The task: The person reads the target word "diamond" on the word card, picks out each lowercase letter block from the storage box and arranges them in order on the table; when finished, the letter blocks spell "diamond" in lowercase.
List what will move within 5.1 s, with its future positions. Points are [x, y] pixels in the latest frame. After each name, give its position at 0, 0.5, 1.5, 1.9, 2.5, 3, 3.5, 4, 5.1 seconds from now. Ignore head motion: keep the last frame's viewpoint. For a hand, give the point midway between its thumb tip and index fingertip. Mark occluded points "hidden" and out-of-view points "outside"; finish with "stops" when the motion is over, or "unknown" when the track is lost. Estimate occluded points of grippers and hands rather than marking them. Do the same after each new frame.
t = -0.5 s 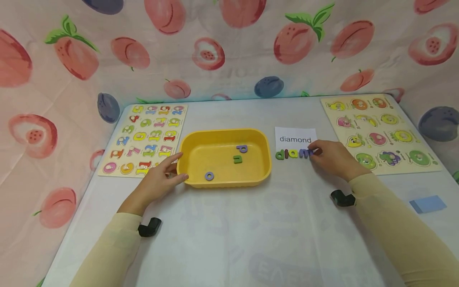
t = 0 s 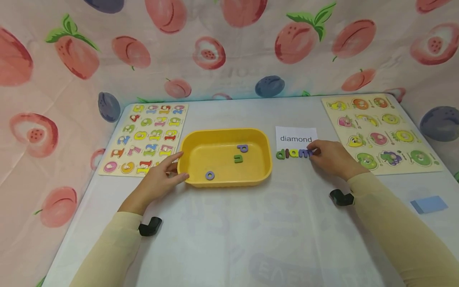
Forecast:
purple letter o block: [210, 175] [210, 175] [210, 175] [210, 175] [210, 175] [210, 175] [210, 175] [209, 176] [217, 167]
right hand: [309, 154] [309, 154] [309, 146] [295, 142] [257, 150] [229, 160] [211, 166] [205, 167] [216, 164]

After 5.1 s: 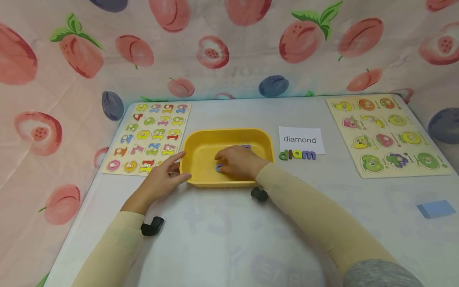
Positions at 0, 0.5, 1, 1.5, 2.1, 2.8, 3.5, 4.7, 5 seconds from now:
purple letter o block: [219, 167] [219, 168] [222, 163] [238, 155] [265, 148] [300, 145] [319, 152] [322, 156] [322, 156]
right hand: [219, 164] [219, 167] [223, 163] [238, 156] [266, 149] [300, 147] [319, 153] [322, 152] [309, 145]

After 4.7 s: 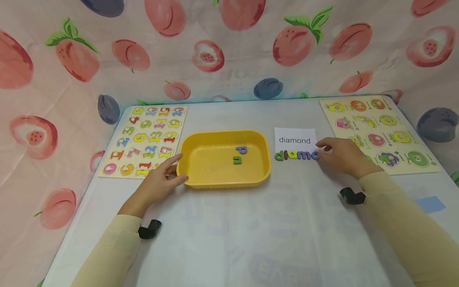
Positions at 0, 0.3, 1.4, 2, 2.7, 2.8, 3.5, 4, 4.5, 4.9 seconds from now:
right hand: [316, 152] [303, 145] [236, 160] [235, 160] [239, 165] [239, 165] [238, 163] [238, 160] [236, 166] [237, 170]

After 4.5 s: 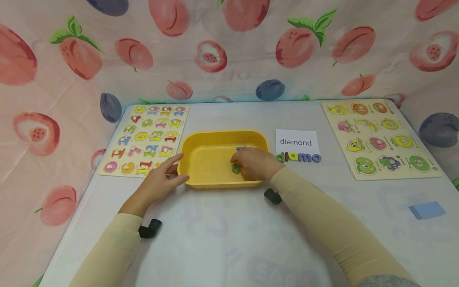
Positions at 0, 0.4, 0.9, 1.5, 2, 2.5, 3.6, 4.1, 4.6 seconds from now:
green letter n block: [236, 168] [234, 168] [233, 170] [234, 165] [242, 155] [286, 148] [328, 155] stops
right hand: [237, 166] [237, 170] [233, 170] [232, 167] [241, 157] [285, 151] [325, 156] stops

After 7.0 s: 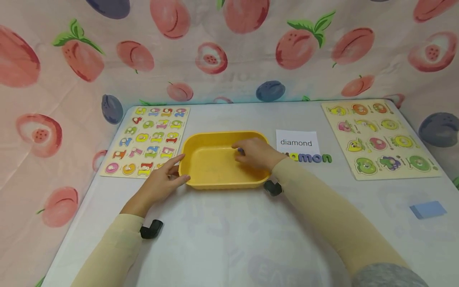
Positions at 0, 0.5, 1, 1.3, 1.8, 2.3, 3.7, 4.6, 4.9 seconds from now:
purple letter d block: [241, 151] [240, 151] [240, 155] [240, 156] [240, 158] [237, 153] [302, 136] [335, 149] [337, 151]
right hand: [235, 153] [236, 153] [237, 155] [237, 158] [237, 159] [235, 152] [300, 137] [331, 149] [335, 151]

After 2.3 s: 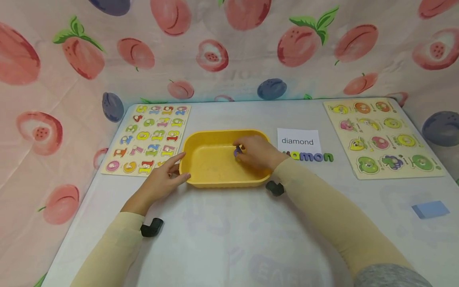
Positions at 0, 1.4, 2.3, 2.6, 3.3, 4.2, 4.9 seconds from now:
purple letter d block: [237, 151] [304, 135] [336, 148] [339, 150] [339, 153] stops
right hand: [236, 150] [301, 136] [333, 148] [336, 150] [337, 154] [332, 156] [328, 158]

